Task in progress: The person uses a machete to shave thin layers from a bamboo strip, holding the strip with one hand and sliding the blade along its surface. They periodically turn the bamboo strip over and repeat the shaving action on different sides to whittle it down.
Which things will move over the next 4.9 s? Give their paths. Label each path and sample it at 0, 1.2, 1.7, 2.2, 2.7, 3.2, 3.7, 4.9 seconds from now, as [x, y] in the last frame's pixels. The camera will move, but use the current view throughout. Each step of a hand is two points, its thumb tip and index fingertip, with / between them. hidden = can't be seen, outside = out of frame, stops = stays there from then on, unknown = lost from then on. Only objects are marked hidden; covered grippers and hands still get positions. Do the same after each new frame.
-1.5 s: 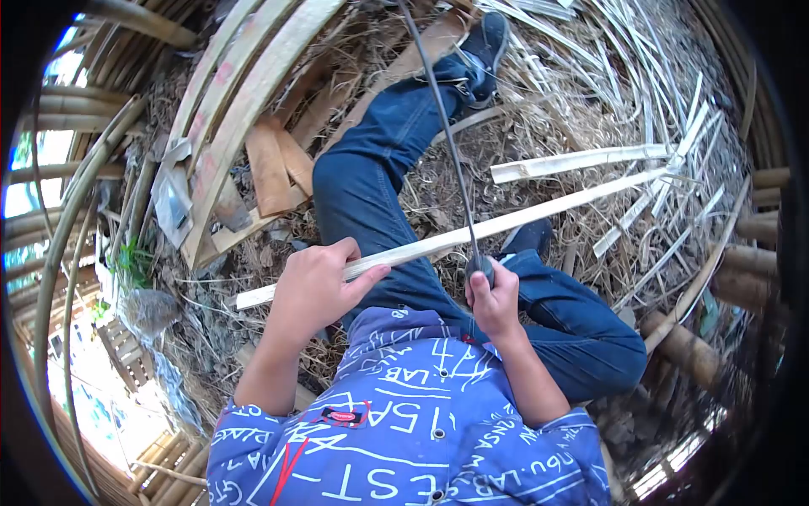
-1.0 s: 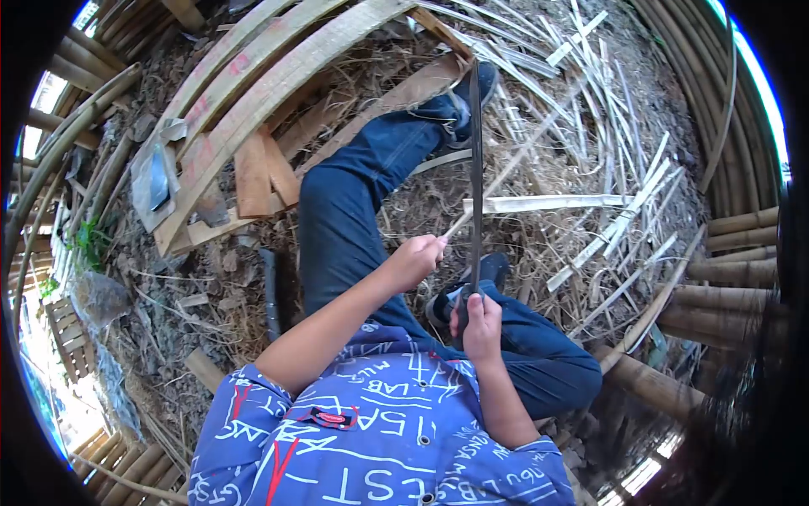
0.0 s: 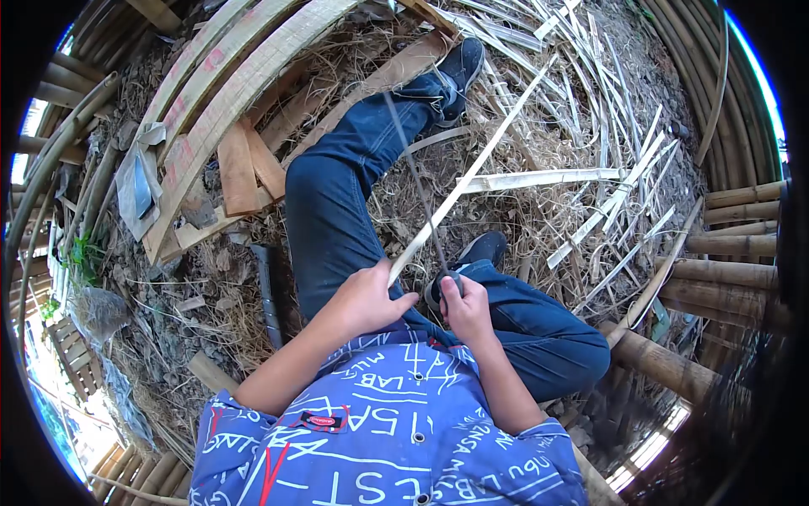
machete with dark handle: [425, 206] [511, 140] [566, 170] [667, 206] [682, 213] [669, 232] stops
narrow pale bamboo strip: [470, 175] [465, 198] [460, 230] [513, 114] outside [511, 36] [514, 45] [514, 45]
wide bamboo strip with a node: [541, 177] [541, 177] [541, 177] [541, 177] [541, 177] [541, 177] [541, 177] [572, 166]
left hand: [412, 294]/[387, 279] [390, 331]/[374, 313] [350, 372]/[344, 345] [407, 315]/[385, 300] [466, 34]/[443, 34] [518, 98]/[517, 66] [500, 203]/[490, 200] [498, 173]/[482, 158]
right hand: [442, 273]/[443, 296] [519, 184]/[523, 204] [572, 198]/[576, 222] [665, 264]/[656, 284] [676, 274]/[656, 299] [661, 279]/[640, 295] [656, 275]/[637, 288] [652, 278]/[638, 291]

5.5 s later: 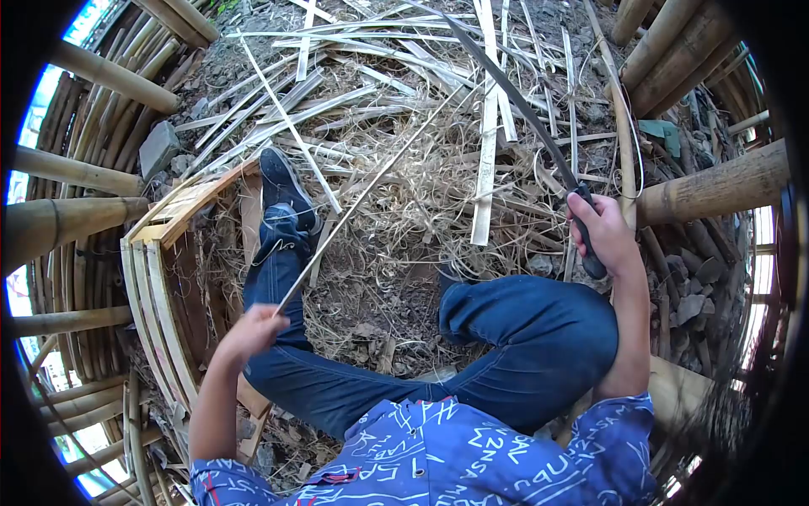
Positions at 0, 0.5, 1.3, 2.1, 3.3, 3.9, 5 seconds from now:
machete with dark handle: [540, 129] [535, 142] [533, 118] [509, 126] [425, 166] [340, 315] [404, 232]
wide bamboo strip with a node: [367, 192] [364, 258] [323, 145] [341, 231] [314, 258] [333, 246] [281, 276]
left hand: [287, 321]/[283, 328] [299, 436]/[307, 426] [325, 286]/[312, 284] [319, 403]/[353, 361] [317, 384]/[322, 390] [342, 381]/[340, 379] [243, 429]/[204, 413]
right hand: [567, 191]/[572, 218] [564, 196]/[571, 223] [566, 195]/[569, 219] [554, 200]/[559, 223] [507, 248]/[521, 258] [423, 370]/[446, 352] [435, 323]/[445, 331]

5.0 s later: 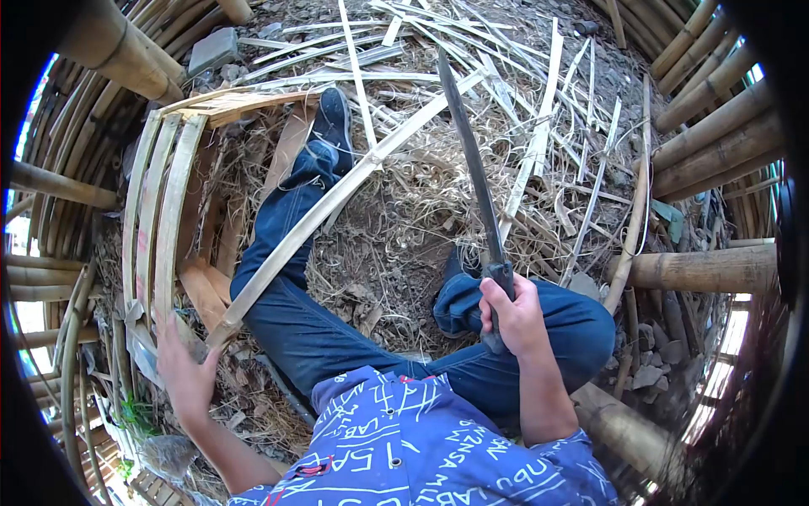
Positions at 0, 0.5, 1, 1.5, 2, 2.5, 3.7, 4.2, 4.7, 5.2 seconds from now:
machete with dark handle: [480, 190] [583, 180] [650, 147] [675, 172] [614, 84] [552, 30] [460, 207] [360, 247] [359, 247] [356, 260]
wide bamboo strip with a node: [341, 190] [348, 189] [361, 147] [467, 109] [459, 35] [504, 78] [417, 209] [424, 207] [425, 220] [410, 244]
left hand: [213, 346]/[176, 314] [329, 219]/[314, 209] [324, 151]/[315, 151] [385, 74]/[385, 64] [423, 121]/[382, 67] [493, 255]/[482, 209] [360, 296]/[363, 298] [375, 285]/[379, 297] [387, 290]/[385, 299] [376, 316]/[375, 323]
right hand: [482, 275]/[482, 289] [556, 268]/[550, 271] [621, 228]/[621, 231] [655, 240]/[667, 228] [607, 168]/[614, 170] [506, 37]/[500, 40] [425, 261]/[436, 260] [392, 319]/[403, 312] [392, 295]/[410, 304] [392, 300]/[422, 299]

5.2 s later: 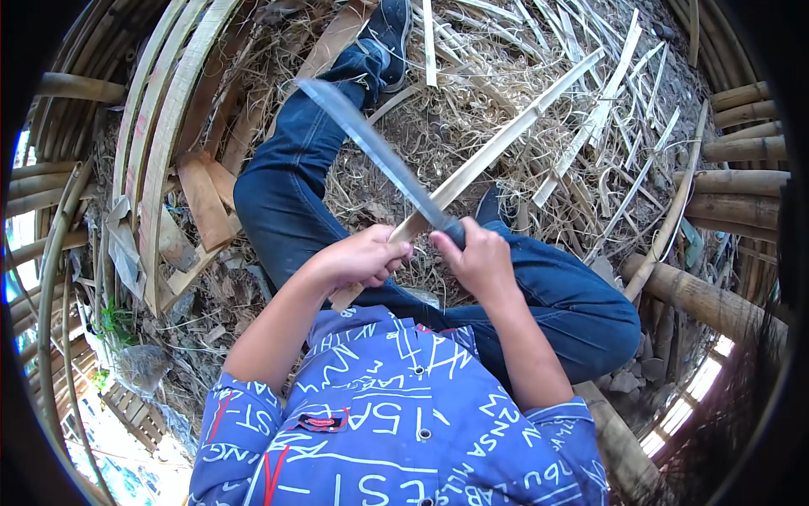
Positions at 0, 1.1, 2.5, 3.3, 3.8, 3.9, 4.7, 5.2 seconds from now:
machete with dark handle: [398, 173] [484, 117] [499, 119] [371, 184] [446, 115] [445, 111] [447, 86] [428, 124]
wide bamboo strip with a node: [470, 171] [459, 188] [433, 164] [440, 152] [429, 167] [430, 166] [422, 165] [424, 159]
left hand: [410, 245]/[407, 253] [362, 296]/[361, 308] [354, 285]/[349, 297] [368, 254]/[361, 252] [357, 276]/[359, 284] [359, 279]/[360, 287] [335, 297]/[339, 303] [325, 305]/[328, 313]
right hand: [433, 231]/[463, 237] [504, 154]/[529, 168] [504, 157]/[511, 180] [409, 240]/[443, 242] [476, 166]/[502, 175] [473, 162]/[500, 172] [481, 133]/[507, 139] [458, 167]/[491, 169]

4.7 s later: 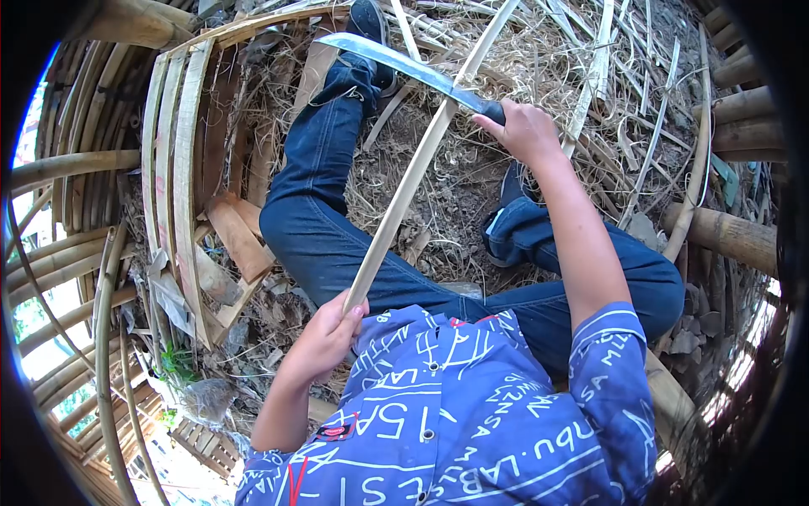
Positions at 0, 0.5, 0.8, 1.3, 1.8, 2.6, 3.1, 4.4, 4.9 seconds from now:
machete with dark handle: [430, 77] [419, 120] [440, 103] [477, 70] [455, 102] [382, 245] [412, 241] [421, 239] [428, 229]
wide bamboo strip with a node: [420, 162] [423, 155] [435, 141] [450, 157] [449, 157] [459, 164] [460, 168] stops
left hand: [362, 305]/[367, 310] [356, 314]/[360, 321] [352, 323]/[358, 327] [352, 338]/[355, 344] [371, 305]/[368, 319] [426, 315]/[417, 290] [427, 318]/[418, 285] [427, 314]/[429, 280] [427, 312]/[427, 275]
right hand: [475, 115]/[505, 114] [459, 154]/[495, 148] [479, 129]/[512, 123] [507, 105]/[536, 114] [485, 152]/[504, 164] [448, 289]/[477, 265] [472, 276]/[495, 243] [470, 270]/[496, 240] [494, 240]/[522, 213]

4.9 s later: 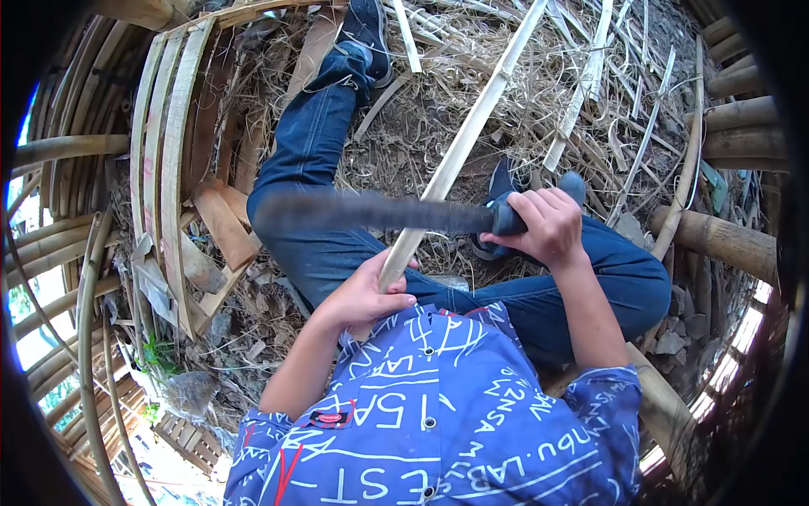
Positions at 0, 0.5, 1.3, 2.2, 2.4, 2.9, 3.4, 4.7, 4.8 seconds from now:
machete with dark handle: [420, 215] [399, 237] [421, 158] [399, 239] [406, 210] [415, 190] [395, 223] [403, 178] [396, 197]
wide bamboo strip with a node: [453, 162] [454, 159] [443, 165] [433, 155] [419, 154] [422, 156] [446, 123] [525, 79] [532, 82]
left hand: [416, 299]/[417, 263] [424, 294]/[422, 267] [412, 306]/[402, 284] [411, 289]/[402, 269] [407, 287]/[395, 264] [402, 290]/[391, 268] [423, 272]/[413, 247] [442, 295]/[430, 271] [433, 314]/[422, 286]
right hand: [486, 229]/[515, 202] [458, 262]/[484, 234] [470, 208]/[502, 205] [461, 265]/[490, 238] [469, 241]/[495, 220] [476, 221]/[498, 201] [465, 245]/[493, 213] [483, 243]/[525, 210] [475, 262]/[523, 227]

